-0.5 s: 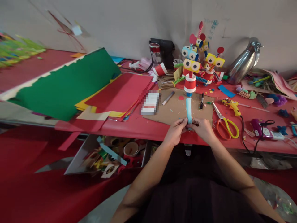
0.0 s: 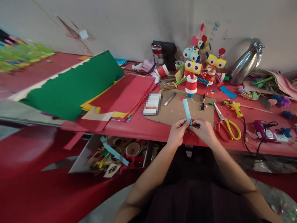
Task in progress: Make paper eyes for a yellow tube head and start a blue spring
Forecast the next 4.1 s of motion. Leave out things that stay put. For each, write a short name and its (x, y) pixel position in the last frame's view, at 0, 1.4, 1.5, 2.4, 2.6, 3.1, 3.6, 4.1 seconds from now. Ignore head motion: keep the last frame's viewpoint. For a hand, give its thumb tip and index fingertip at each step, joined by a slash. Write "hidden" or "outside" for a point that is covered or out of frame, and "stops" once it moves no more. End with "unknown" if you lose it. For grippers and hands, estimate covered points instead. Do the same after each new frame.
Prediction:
light blue paper strip: (187, 112) (186, 115) (183, 112) (181, 104) (183, 102) (193, 106) (191, 104) (190, 100)
left hand: (194, 120)/(193, 120) (184, 106)/(180, 109) (180, 103)/(176, 106) (175, 98)/(170, 95) (175, 98)/(171, 98) (187, 108)/(191, 110) (182, 106)/(186, 108) (172, 104)/(181, 90)
right hand: (189, 127)/(190, 129) (191, 126)/(195, 129) (191, 124)/(195, 126) (193, 112)/(197, 108) (195, 109)/(200, 106) (196, 107)/(198, 105) (198, 107)/(197, 109) (202, 104)/(201, 105)

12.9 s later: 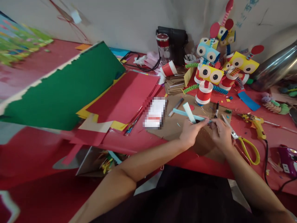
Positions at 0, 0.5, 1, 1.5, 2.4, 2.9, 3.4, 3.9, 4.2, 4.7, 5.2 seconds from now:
yellow glue gun: (256, 125) (256, 125) (256, 125) (256, 125) (254, 124) (266, 127) (233, 155) (225, 153) (225, 152) (226, 152) (248, 131)
light blue paper strip: (192, 116) (193, 112) (189, 110) (185, 107) (187, 107) (207, 131) (205, 128) (205, 127) (205, 127) (206, 126) (210, 127)
light blue paper strip: (189, 113) (190, 110) (185, 106) (178, 104) (182, 105) (208, 122) (206, 118) (207, 119) (208, 119) stops
left hand: (212, 119)/(207, 120) (209, 117)/(205, 119) (203, 113)/(200, 114) (197, 108)/(193, 110) (198, 109)/(195, 111) (214, 142)/(211, 142) (209, 136)/(204, 134) (208, 137)/(203, 134) (207, 136)/(203, 134) (207, 135)/(203, 134) (212, 136)/(208, 136)
right hand: (211, 124)/(207, 127) (209, 122)/(207, 127) (208, 123)/(205, 126) (240, 152)/(238, 142) (255, 128)/(258, 132) (259, 129)/(261, 131) (226, 161)/(228, 154) (222, 158)/(226, 158) (224, 158)/(228, 158) (224, 158)/(229, 159) (239, 132)/(245, 139)

